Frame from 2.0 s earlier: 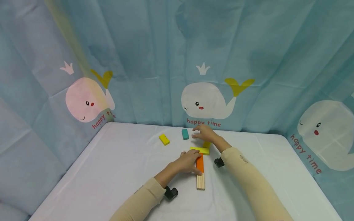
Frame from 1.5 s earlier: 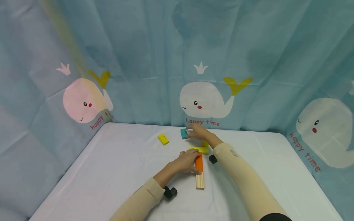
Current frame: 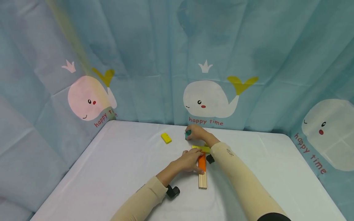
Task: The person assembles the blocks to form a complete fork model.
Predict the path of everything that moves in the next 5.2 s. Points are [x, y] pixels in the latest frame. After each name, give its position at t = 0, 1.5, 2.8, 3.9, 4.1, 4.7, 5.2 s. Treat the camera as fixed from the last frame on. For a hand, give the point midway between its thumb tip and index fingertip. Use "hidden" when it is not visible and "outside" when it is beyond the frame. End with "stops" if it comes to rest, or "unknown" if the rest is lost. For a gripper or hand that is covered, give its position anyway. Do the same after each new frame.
teal wooden block: [188, 133] [194, 134] [201, 139] stops
right hand: [182, 136] [189, 136] [196, 142] stops

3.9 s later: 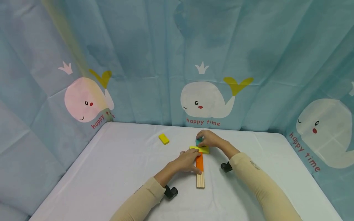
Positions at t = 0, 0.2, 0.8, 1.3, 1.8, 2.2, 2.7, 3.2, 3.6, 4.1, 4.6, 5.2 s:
left hand: [199, 165] [199, 165] [199, 165] [198, 165] [199, 165] [199, 165] [198, 165] [199, 165] [199, 166] [193, 160] [186, 154] [176, 147]
right hand: [194, 144] [194, 144] [194, 144] [194, 143] [194, 143] [194, 144] [195, 144] [196, 147] [197, 149] [196, 157] [194, 162] [194, 166]

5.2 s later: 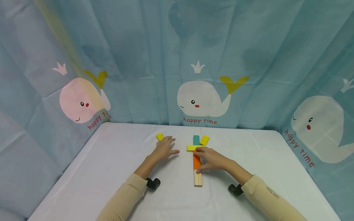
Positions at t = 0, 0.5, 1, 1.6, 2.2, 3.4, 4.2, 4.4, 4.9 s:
small yellow wooden block: [161, 138] [161, 138] [161, 138] [161, 138] [161, 138] [162, 138] [166, 138] [168, 137] [174, 136]
left hand: [174, 146] [163, 140] [158, 139] [158, 140] [158, 140] [158, 140] [163, 139] [165, 139] [171, 137]

